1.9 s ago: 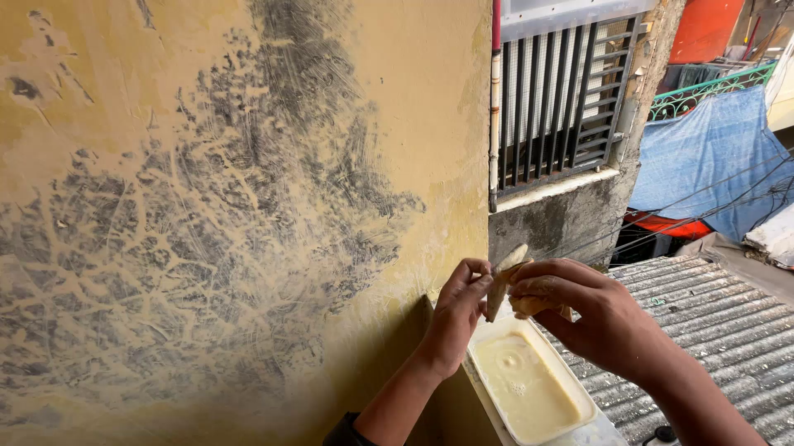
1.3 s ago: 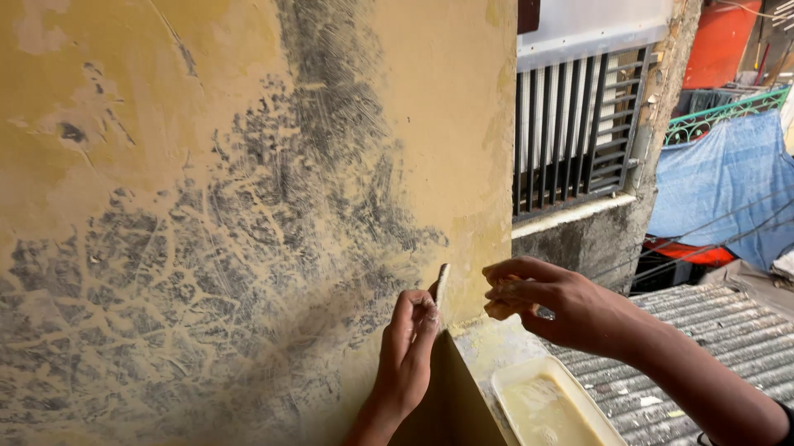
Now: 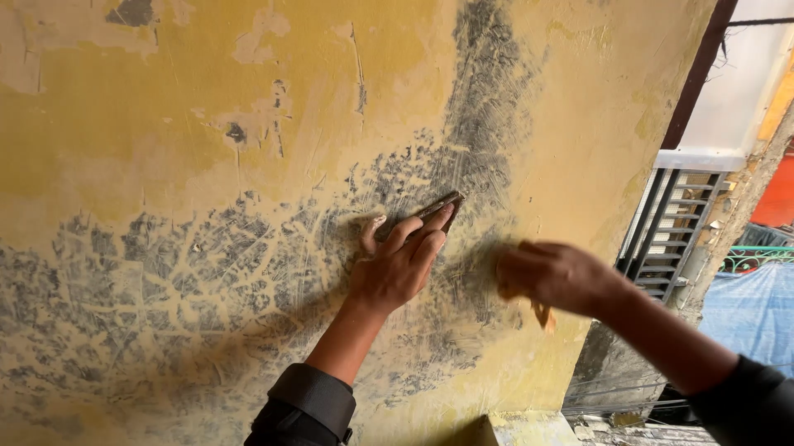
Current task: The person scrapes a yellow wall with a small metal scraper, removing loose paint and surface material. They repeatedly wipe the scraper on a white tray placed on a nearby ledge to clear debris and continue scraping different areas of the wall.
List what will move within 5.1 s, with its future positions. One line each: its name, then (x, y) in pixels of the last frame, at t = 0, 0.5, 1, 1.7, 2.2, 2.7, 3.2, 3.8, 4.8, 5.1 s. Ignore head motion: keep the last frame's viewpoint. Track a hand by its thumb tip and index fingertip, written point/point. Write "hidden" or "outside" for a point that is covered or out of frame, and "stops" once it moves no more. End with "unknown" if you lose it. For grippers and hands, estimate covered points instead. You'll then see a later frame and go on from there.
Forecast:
small triangular scraper: (442, 211) (431, 208) (438, 206) (423, 198) (425, 198) (423, 193) (425, 192) (423, 192) (431, 186) (427, 182)
orange-brown rag: (515, 280) (504, 278) (505, 259) (485, 218) (510, 94) (510, 204) (502, 305) (491, 176) (545, 301) (553, 358)
left hand: (436, 244)/(440, 237) (425, 242)/(427, 237) (430, 243)/(435, 235) (424, 232)/(421, 224) (427, 233)/(424, 226) (425, 234)/(424, 224) (428, 227)/(427, 214) (429, 229)/(429, 218) (432, 222)/(433, 215) (432, 217)/(431, 211)
right hand: (499, 285)/(502, 285) (504, 290)/(501, 287) (513, 272)/(498, 265) (491, 216)/(474, 212) (533, 96)/(525, 69) (506, 206)/(515, 176) (509, 318)/(499, 303) (495, 187)/(490, 179) (556, 326)/(538, 312) (573, 382)/(549, 361)

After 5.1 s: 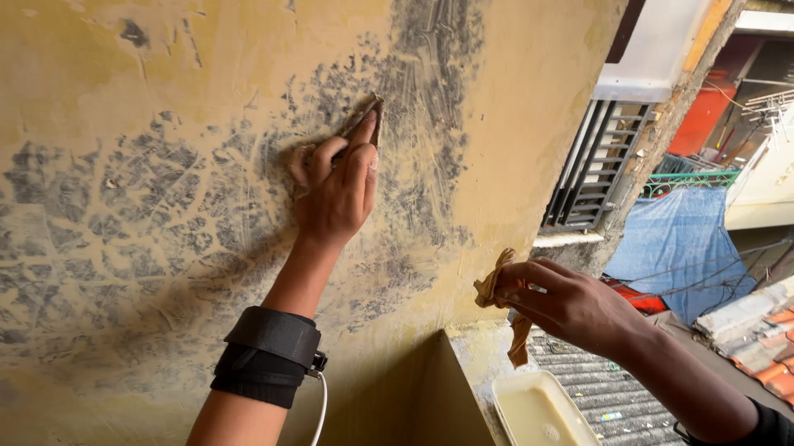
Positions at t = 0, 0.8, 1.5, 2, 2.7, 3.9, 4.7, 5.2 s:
small triangular scraper: (366, 120) (363, 113) (369, 114) (387, 127) (401, 217) (402, 229) (417, 218) (424, 247)
orange-brown rag: (501, 291) (540, 415) (579, 420) (579, 420) (579, 420) (579, 420) hidden hidden
left hand: (375, 160)/(373, 153) (369, 154)/(367, 155) (376, 156)/(374, 154) (389, 170)/(388, 162) (410, 276)/(423, 239) (402, 276)/(413, 236) (414, 271)/(424, 224) (411, 297)/(423, 253)
right hand: (518, 310)/(497, 294) (547, 432)/(533, 419) (619, 362)/(597, 319) (605, 337)/(586, 300) (595, 316)/(585, 255) (577, 273)/(570, 223) (466, 88)/(476, 21) (462, 85)/(476, 15)

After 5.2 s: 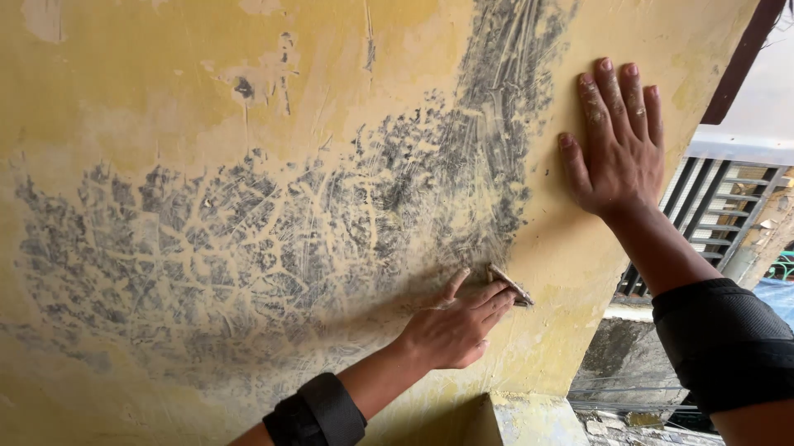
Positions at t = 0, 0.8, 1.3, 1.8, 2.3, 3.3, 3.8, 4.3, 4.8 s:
small triangular scraper: (509, 287) (475, 72) (482, 54) (482, 59) (484, 63) (536, 185) (524, 119) (506, 144) (531, 159)
left hand: (489, 335)/(507, 293) (501, 159)/(497, 92) (506, 138)/(495, 71) (509, 146)/(496, 80) (508, 153)/(493, 83) (481, 254)/(517, 216) (532, 184)/(534, 131) (503, 225)/(517, 182) (505, 244)/(528, 172)
right hand: (568, 137)/(590, 76) (557, 138)/(578, 78) (562, 133)/(584, 74) (568, 130)/(594, 69) (571, 129)/(596, 69) (598, 120)/(614, 60) (605, 123)/(623, 66) (594, 124)/(608, 70) (591, 127)/(603, 74)

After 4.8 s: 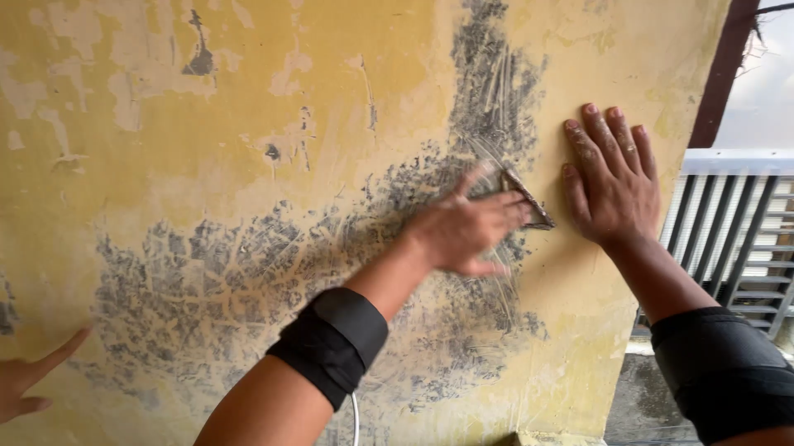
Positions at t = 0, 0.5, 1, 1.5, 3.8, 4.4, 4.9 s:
small triangular scraper: (525, 202) (528, 167) (494, 155) (512, 192) (83, 438) (148, 443) outside
left hand: (512, 285)/(524, 214) (548, 238)/(529, 166) (525, 214)/(494, 156) (540, 251)/(525, 201) outside/(84, 445) outside/(133, 436) outside

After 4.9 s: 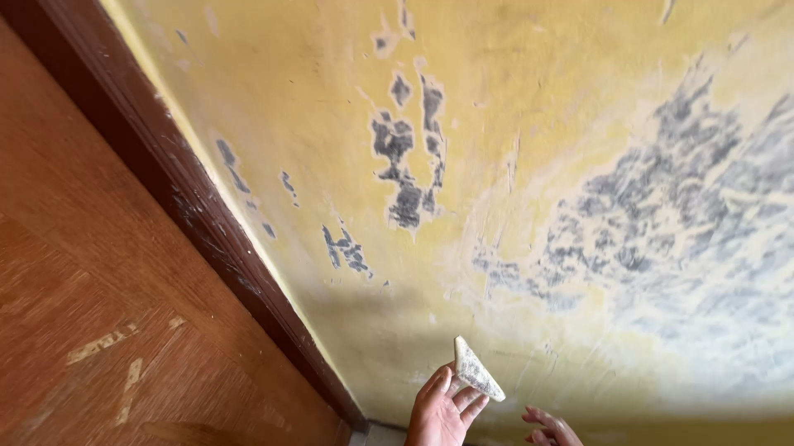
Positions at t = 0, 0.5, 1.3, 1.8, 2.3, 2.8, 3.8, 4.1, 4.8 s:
small triangular scraper: (474, 370) (475, 416) (497, 426) (500, 410) (518, 257) (523, 240) (476, 254) (462, 253) (508, 232)
left hand: (438, 376)/(459, 364) (452, 407)/(460, 411) (478, 410)/(480, 403) (415, 387)/(423, 384) (377, 291)/(379, 279) (441, 259)/(436, 230) (455, 276)/(441, 223) (458, 280)/(440, 222) (465, 273)/(441, 212)
right hand: (539, 428)/(532, 409) (509, 433)/(488, 430) outside/(485, 417) (511, 440)/(503, 422) (511, 285)/(515, 265) (486, 276)/(527, 242) (457, 302)/(475, 260) (461, 313)/(468, 260) (499, 296)/(514, 238)

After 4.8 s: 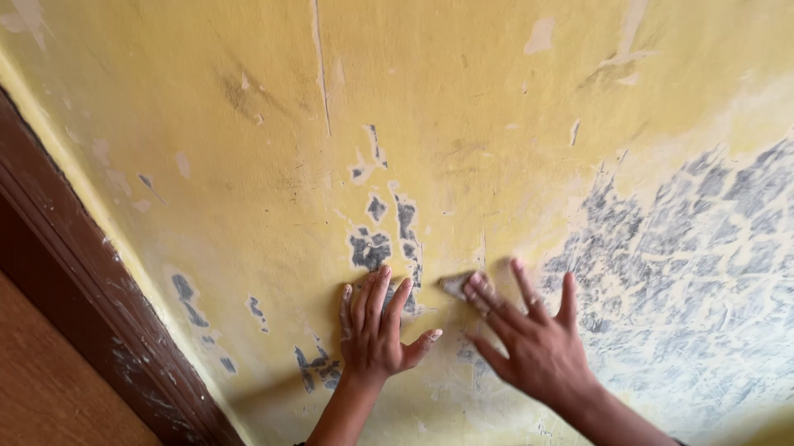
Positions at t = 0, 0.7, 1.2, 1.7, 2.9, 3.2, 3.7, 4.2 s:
small triangular scraper: (462, 286) (513, 329) (536, 256) (489, 40) (511, 4) (489, 64) (477, 123) (643, 309)
left hand: (437, 330)/(405, 281) (417, 326)/(395, 287) (421, 326)/(405, 285) (421, 310)/(384, 247) (429, 79)/outside (431, 82)/outside (461, 93)/outside (515, 177)/(467, 77)
right hand: (469, 344)/(468, 290) (495, 349)/(513, 316) (507, 307)/(536, 260) (470, 130)/(495, 48) (503, 114)/(509, 7) (499, 140)/(501, 46) (482, 203)/(475, 129) (605, 365)/(638, 291)

